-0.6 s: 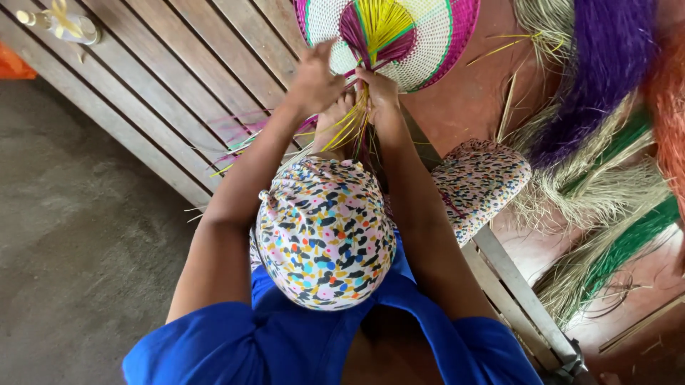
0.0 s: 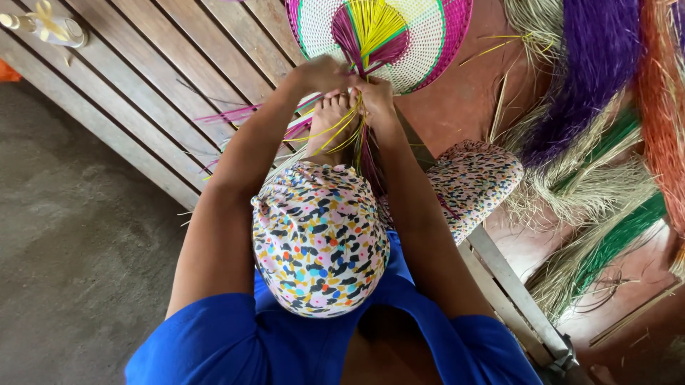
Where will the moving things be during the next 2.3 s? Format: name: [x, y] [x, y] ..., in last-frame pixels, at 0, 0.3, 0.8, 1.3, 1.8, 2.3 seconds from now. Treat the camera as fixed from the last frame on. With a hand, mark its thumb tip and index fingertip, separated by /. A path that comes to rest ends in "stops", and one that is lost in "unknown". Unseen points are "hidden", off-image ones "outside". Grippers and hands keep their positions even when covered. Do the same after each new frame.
left hand: [351, 82]/[334, 94] [356, 69]/[352, 78] [361, 80]/[362, 85] [356, 85]/[349, 92] [356, 87]/[351, 94] [344, 92]/[344, 93]
right hand: [348, 79]/[350, 89] [358, 108]/[362, 120] [443, 211]/[465, 166] [379, 100]/[367, 85] [365, 89]/[370, 104] [369, 101]/[372, 107]

